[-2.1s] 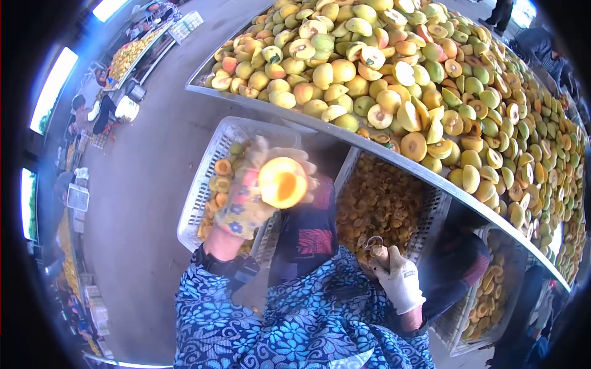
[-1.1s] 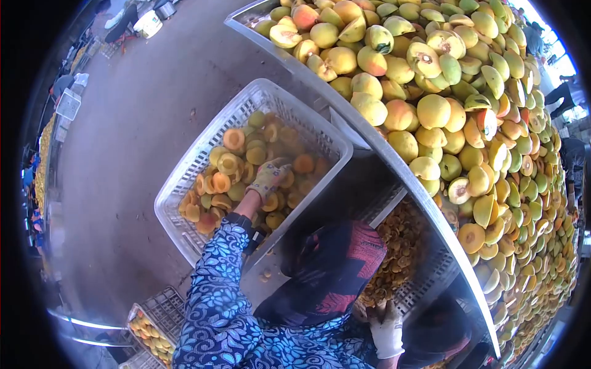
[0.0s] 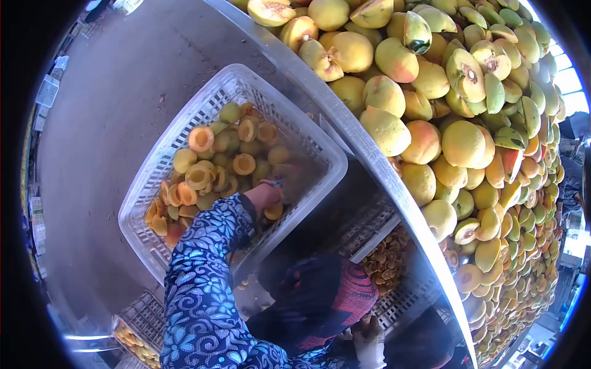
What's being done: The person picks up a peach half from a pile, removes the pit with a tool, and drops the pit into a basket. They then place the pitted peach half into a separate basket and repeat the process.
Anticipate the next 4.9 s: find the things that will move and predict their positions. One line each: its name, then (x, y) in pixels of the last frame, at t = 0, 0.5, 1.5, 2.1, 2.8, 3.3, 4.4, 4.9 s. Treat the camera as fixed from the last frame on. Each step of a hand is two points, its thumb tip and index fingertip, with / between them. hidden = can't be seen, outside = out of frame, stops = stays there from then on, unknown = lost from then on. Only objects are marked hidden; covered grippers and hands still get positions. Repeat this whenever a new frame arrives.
wooden-handled pitting tool: hidden hidden hidden hidden (373, 352) (401, 350) (373, 337) (396, 354)
left hand: (297, 195)/(303, 183) (226, 170)/(222, 149) (241, 155)/(230, 132) (248, 202)/(246, 183) (58, 130)/(90, 101) (335, 185)/(331, 146) (200, 188)/(194, 172) (239, 224)/(242, 217)
right hand: (352, 327)/(361, 319) (353, 322)/(361, 320) (360, 327)/(367, 321) (351, 325)/(364, 310) (363, 359)/(372, 354) (389, 353)/(389, 355) (361, 340)/(362, 338) (379, 360)/(381, 357)

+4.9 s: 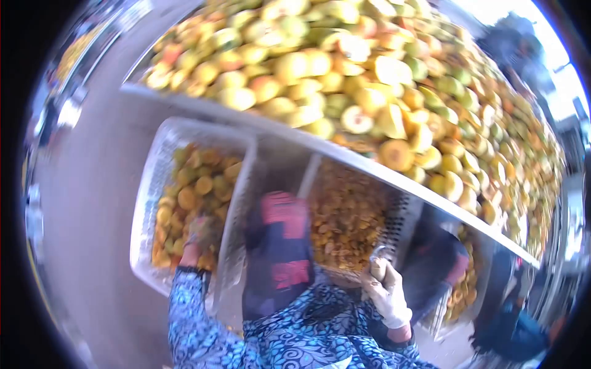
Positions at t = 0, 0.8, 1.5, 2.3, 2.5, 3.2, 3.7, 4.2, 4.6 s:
wooden-handled pitting tool: (380, 263) (423, 272) (461, 256) (394, 277) (393, 275) (393, 257) (410, 283) (401, 286) (402, 301)
yellow peach half: (395, 154) (398, 120) (435, 277) (381, 258) (386, 261) (391, 246) (412, 273) (413, 275) (423, 293)
left hand: (213, 225)/(215, 221) (402, 173)/(409, 149) (449, 285)/(448, 246) (359, 247)/(393, 228) (370, 251)/(394, 231) (409, 210)/(406, 219) (418, 270)/(425, 244) (437, 268)/(432, 245) (438, 291)/(429, 270)
right hand: (363, 276)/(367, 273) (421, 281)/(410, 269) (453, 282)/(438, 249) (385, 301)/(387, 284) (385, 299)/(382, 282) (392, 281)/(375, 277) (406, 310)/(383, 299) (396, 307)/(382, 307) (401, 320)/(376, 317)

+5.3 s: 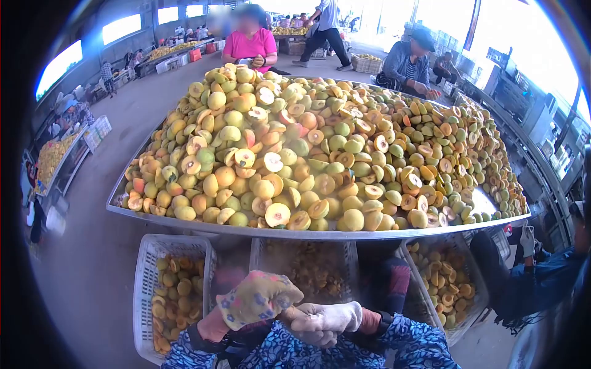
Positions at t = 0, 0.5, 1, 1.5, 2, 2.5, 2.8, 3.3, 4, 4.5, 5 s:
wooden-handled pitting tool: (291, 315) (283, 315) (271, 303) (257, 298) (286, 297) (312, 301) (310, 296) (288, 309) (302, 309) (301, 291) (306, 288)
yellow peach half: (277, 215) (277, 215) (277, 215) (277, 215) (277, 215) (286, 212) (260, 259) (270, 294) (290, 298) (286, 282) (286, 278)
left hand: (292, 298)/(296, 297) (286, 292)/(288, 297) (258, 266)/(281, 281) (241, 256)/(268, 267) (188, 243)/(177, 230) (291, 218)/(283, 205) (228, 238)/(261, 235) (246, 283)/(267, 269) (279, 297)/(282, 280) (263, 268)/(287, 258) (265, 268)/(284, 258)
right hand: (292, 323)/(304, 332) (280, 326)/(294, 333) (272, 315)/(285, 326) (266, 311)/(274, 324) (291, 311)/(298, 304) (314, 319)/(319, 309) (307, 312)/(310, 304) (279, 324)/(285, 316) (295, 325)/(288, 320) (299, 305)/(299, 314) (302, 302)/(298, 307)

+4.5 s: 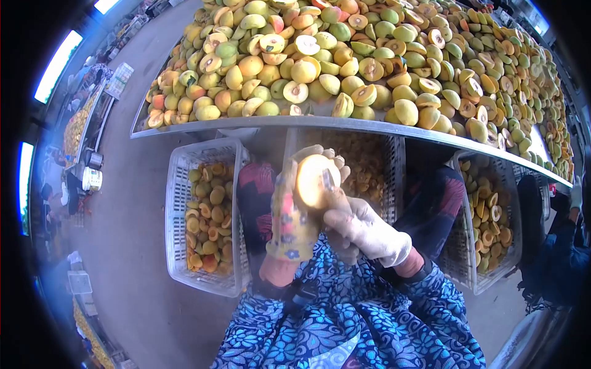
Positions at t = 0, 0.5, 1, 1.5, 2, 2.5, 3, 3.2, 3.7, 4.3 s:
wooden-handled pitting tool: (334, 194) (341, 190) (324, 193) (316, 189) (328, 195) (339, 203) (322, 223) (310, 225) (290, 220) (297, 210)
yellow peach half: (317, 181) (318, 176) (311, 181) (306, 175) (328, 175) (330, 190) (332, 207) (322, 205) (298, 201) (258, 176)
left hand: (285, 160)/(319, 148) (289, 161)/(316, 149) (289, 164)/(308, 160) (311, 155)/(315, 160) (324, 159)/(333, 160) (350, 170)/(356, 169) (334, 191)/(341, 197) (327, 201)/(331, 205) (291, 180)/(303, 193) (220, 153)/(252, 153)
right hand: (330, 214)/(329, 226) (335, 210)/(330, 215) (316, 205)/(311, 206) (307, 202)/(307, 198) (323, 211)/(308, 202) (337, 213)/(340, 230) (327, 233)/(331, 252) (314, 231)/(324, 251) (286, 229)/(303, 244) (305, 227)/(312, 239)

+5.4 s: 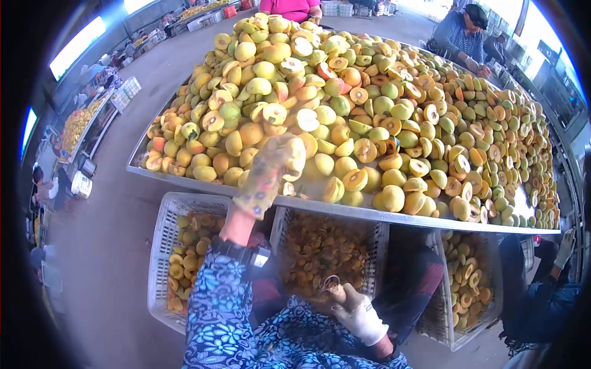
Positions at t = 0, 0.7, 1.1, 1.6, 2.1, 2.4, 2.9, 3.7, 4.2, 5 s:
wooden-handled pitting tool: (335, 291) (278, 305) (282, 307) (298, 308) (303, 309) (311, 309) (312, 313) (304, 316) (293, 298) (294, 295)
yellow peach half: (294, 157) (257, 287) (267, 292) (288, 298) (286, 301) (300, 303) (303, 303) (299, 303) (290, 278) hidden
left hand: (290, 153)/(296, 143) (220, 279)/(259, 262) (238, 288)/(271, 268) (280, 287)/(294, 286) (280, 310)/(288, 279) (304, 288)/(318, 296) (294, 284)/(317, 293) (288, 290)/(312, 296) (268, 243)/(303, 276) (287, 172)/(277, 159)
right hand: (329, 304)/(340, 299) (267, 322)/(279, 312) (272, 325)/(282, 313) (300, 323)/(299, 309) (299, 323)/(301, 317) (305, 328)/(304, 323) (303, 327)/(307, 331) (300, 335)/(304, 338) (305, 317)/(302, 328) (319, 295)/(321, 290)

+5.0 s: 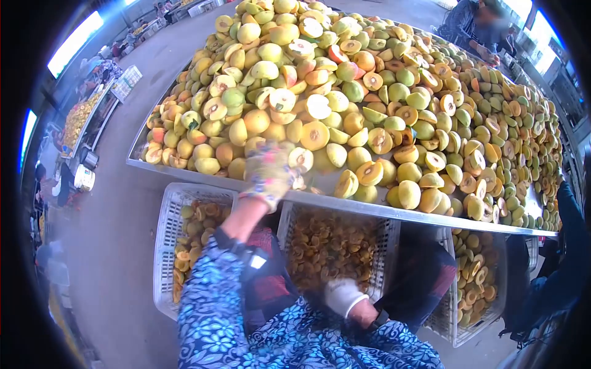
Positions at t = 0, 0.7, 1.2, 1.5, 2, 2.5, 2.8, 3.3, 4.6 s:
wooden-handled pitting tool: (306, 303) (306, 299) (298, 307) (310, 313) (323, 318) (338, 270) (322, 293) (320, 289) (305, 302)
pale peach half with red center: (300, 161) (275, 267) (284, 299) (296, 309) hidden hidden hidden hidden hidden
yellow-green peach half: (346, 184) (346, 184) (346, 184) (346, 184) (346, 184) (346, 184) (346, 184) (356, 187) (286, 292)
left hand: (297, 164)/(285, 150) (247, 248)/(280, 241) (257, 290)/(291, 279) (284, 296)/(299, 291) (332, 302)/(333, 300) (187, 239)/(193, 233) (204, 220)/(196, 190) (355, 194)/(351, 175) (249, 276)/(293, 268)
right hand: (327, 290)/(329, 284) (303, 322)/(308, 308) (289, 325)/(291, 307) (304, 332)/(302, 320) (323, 337)/(321, 339) (342, 288)/(351, 280) (323, 305)/(333, 298) (329, 304)/(336, 297) (293, 324)/(299, 307)

